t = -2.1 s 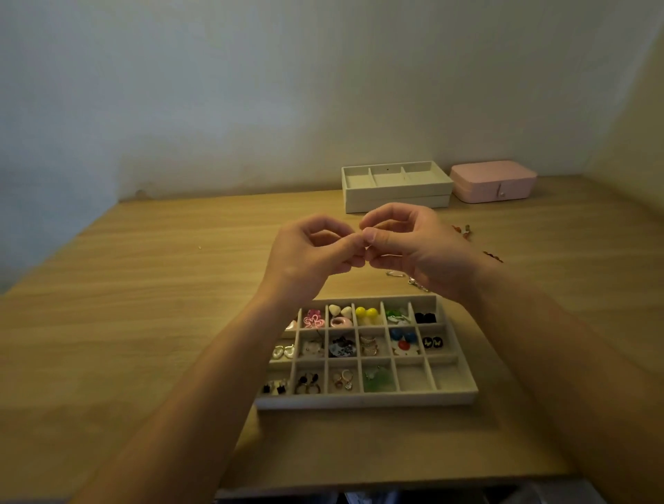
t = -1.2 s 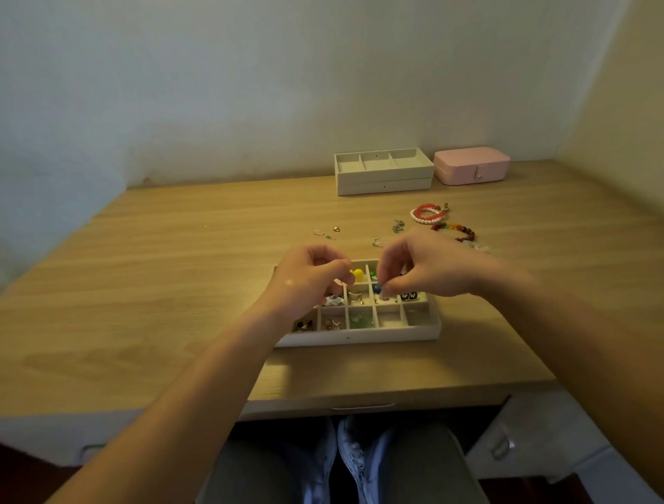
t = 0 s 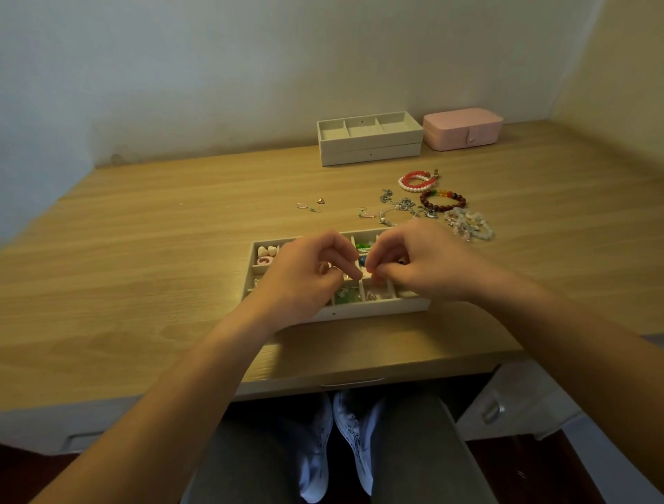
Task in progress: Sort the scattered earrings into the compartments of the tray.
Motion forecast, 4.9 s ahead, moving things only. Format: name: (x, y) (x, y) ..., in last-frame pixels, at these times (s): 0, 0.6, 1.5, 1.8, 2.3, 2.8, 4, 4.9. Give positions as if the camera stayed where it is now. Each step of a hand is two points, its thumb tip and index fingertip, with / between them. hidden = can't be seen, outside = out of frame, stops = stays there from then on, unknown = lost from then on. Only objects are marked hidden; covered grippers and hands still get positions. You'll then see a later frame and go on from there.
triangle earring: (321, 202) (321, 202) hidden hidden (345, 180) (362, 213) (377, 281) (382, 293)
left hand: (331, 274)/(355, 260) (317, 258)/(339, 245) (328, 194)/(326, 192) (325, 195)/(328, 193) (346, 182)/(337, 169) (360, 209)/(356, 202) (367, 270)/(372, 268) (373, 279)/(377, 280)
right hand: (375, 270)/(362, 269) (373, 262)/(360, 263) (358, 175)/(353, 181) (358, 171)/(352, 177) (345, 176)/(338, 187) (367, 216)/(362, 204) (378, 277)/(368, 277) (383, 277)/(368, 283)

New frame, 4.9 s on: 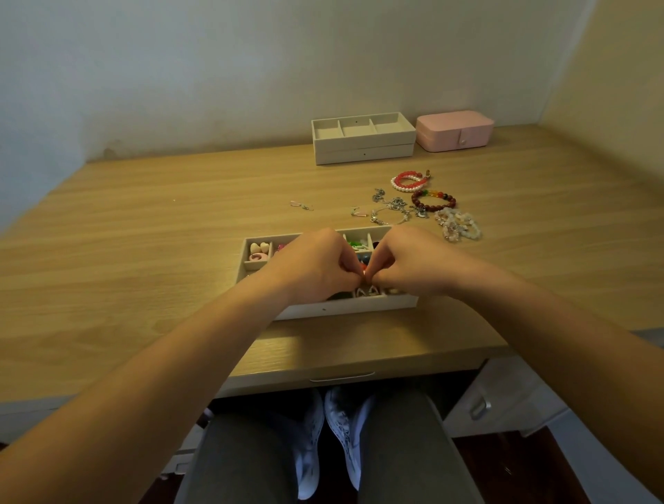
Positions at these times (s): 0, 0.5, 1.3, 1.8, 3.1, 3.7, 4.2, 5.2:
pale dangling earring: (359, 213) (359, 213) (359, 213) (359, 213) (347, 211) (350, 172) (343, 179) (334, 182)
left hand: (364, 276)/(368, 277) (367, 284)/(366, 280) (365, 280)/(368, 280) (357, 272)/(368, 279) (340, 192)/(343, 194) (331, 227)/(344, 225) (309, 218)/(328, 225) (329, 185)/(330, 178)
right hand: (373, 274)/(359, 280) (388, 269)/(362, 283) (384, 268)/(361, 281) (385, 269)/(359, 282) (345, 210)/(348, 211) (353, 175)/(343, 165) (350, 178)/(340, 175) (341, 186)/(335, 180)

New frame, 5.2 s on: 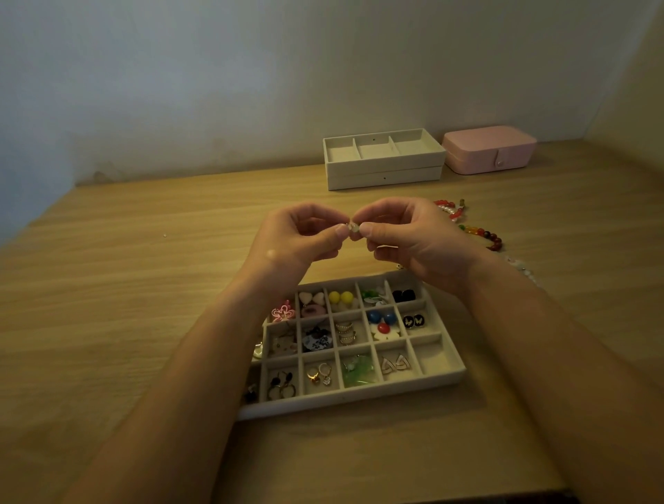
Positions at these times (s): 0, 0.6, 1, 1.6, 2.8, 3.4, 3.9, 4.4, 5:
pale dangling earring: (354, 228) (369, 228) (391, 233) (425, 266) hidden (443, 362) (447, 359) (443, 359) (437, 362)
left hand: (347, 233)/(350, 223) (357, 210)/(371, 204) (380, 220)/(383, 205) (423, 274)/(423, 263) (436, 351)/(448, 342) (417, 353)/(439, 357) (419, 353)/(442, 356) (421, 352)/(441, 353) (397, 336)/(423, 355)
right hand: (363, 233)/(355, 224) (373, 195)/(357, 205) (388, 229)/(379, 205) (418, 239)/(414, 229) (429, 338)/(425, 337) (429, 335)/(426, 332) (432, 331)/(426, 330) (427, 328)/(428, 326) (420, 315)/(420, 316)

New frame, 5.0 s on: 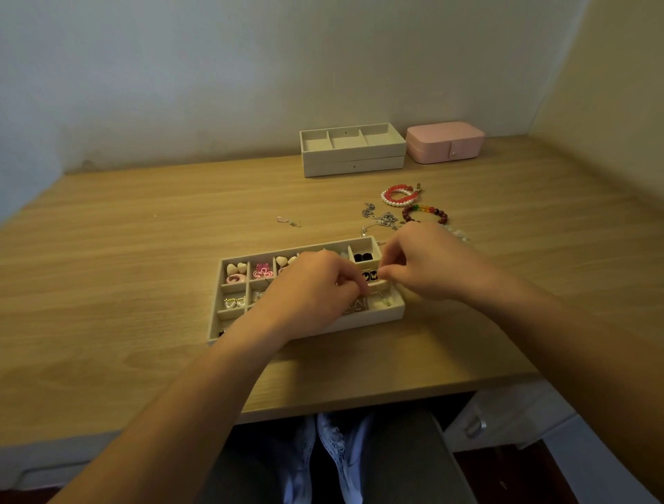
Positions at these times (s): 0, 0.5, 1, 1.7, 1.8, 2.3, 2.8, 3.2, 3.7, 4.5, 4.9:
pale dangling earring: (287, 221) (287, 221) (287, 221) (302, 209) (310, 199) (347, 200) (361, 220) (360, 223) (361, 240) (375, 261) (377, 264)
left hand: (352, 282)/(372, 295) (350, 279)/(368, 294) (273, 219)/(286, 210) (303, 207)/(305, 207) (314, 201)/(314, 203) (332, 215)/(340, 208) (369, 206)/(359, 199) (356, 213)/(360, 205) (356, 235)/(356, 223) (354, 250)/(353, 246) (349, 255)/(353, 250)
right hand: (373, 269)/(374, 271) (393, 277)/(369, 296) (326, 214)/(307, 224) (317, 196)/(307, 192) (311, 195)/(309, 189) (351, 193)/(347, 188) (359, 208)/(359, 202) (373, 203)/(360, 207) (367, 249)/(362, 248) (382, 262)/(372, 262) (385, 268)/(375, 265)

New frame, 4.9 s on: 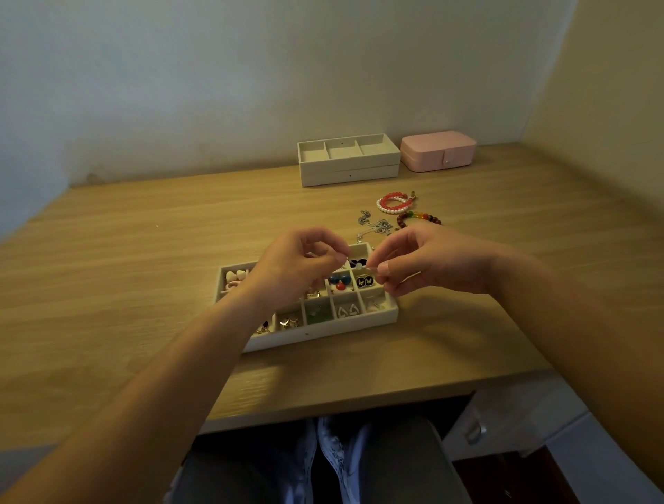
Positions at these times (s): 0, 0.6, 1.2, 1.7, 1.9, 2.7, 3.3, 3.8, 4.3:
pale dangling earring: (370, 269) (379, 286) (376, 300) (374, 302) (374, 303) stops
white grid earring tray: (302, 296) (302, 296) (302, 296) (302, 296) (302, 296) (302, 296) (302, 296) (302, 297) (252, 273)
left hand: (343, 260)/(347, 256) (355, 280)/(360, 269) (365, 288)/(371, 271) (363, 285)/(372, 269) (363, 281)/(376, 266) (354, 295)/(373, 298) (354, 299)/(379, 302) (230, 289)/(220, 283) (199, 283)/(178, 269)
right hand: (378, 273)/(369, 270) (385, 287)/(376, 283) (377, 296)/(368, 297) (382, 291)/(367, 298) (381, 293)/(362, 303) (385, 292)/(366, 302) (388, 289)/(371, 303) (371, 272)/(380, 288) (326, 261)/(330, 276)

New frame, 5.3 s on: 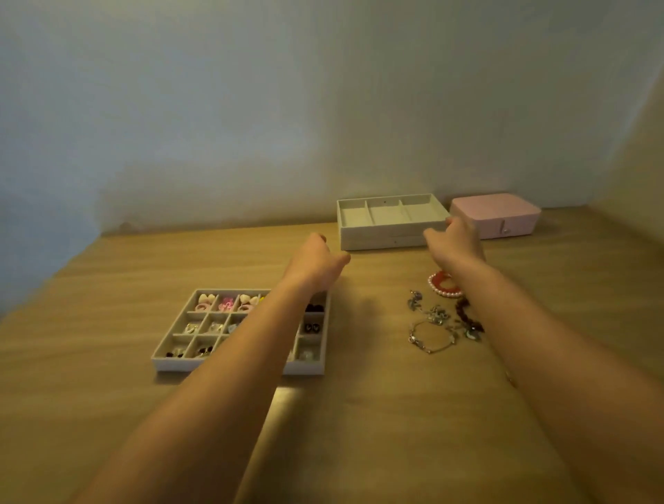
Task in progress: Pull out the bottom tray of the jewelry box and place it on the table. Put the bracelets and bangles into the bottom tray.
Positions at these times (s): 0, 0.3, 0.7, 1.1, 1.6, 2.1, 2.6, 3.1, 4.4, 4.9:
white three-compartment tray: (391, 216) (391, 215) (389, 199) (397, 238) (416, 443) (366, 394) (368, 384) (367, 383) (400, 395) (400, 395)
dark multicolor bead bracelet: (472, 315) (472, 315) (472, 315) (472, 315) (472, 315) (472, 315) (472, 310) (469, 282) (338, 348) (335, 348)
left hand: (350, 253)/(324, 239) (347, 221)/(326, 223) (340, 213)/(339, 209) (335, 259)/(309, 229) (311, 415)/(291, 416) (272, 362)/(270, 369) (363, 347)/(357, 346) (375, 321)/(370, 316) (338, 329)/(345, 331) (337, 327)/(342, 334)
right hand: (426, 229)/(444, 221) (437, 217)/(458, 209) (435, 199)/(459, 194) (467, 239)/(477, 235) (505, 405)/(513, 413) (457, 362)/(459, 373) (479, 318)/(467, 307) (472, 272)/(458, 257) (350, 322)/(353, 299) (345, 348)/(335, 322)

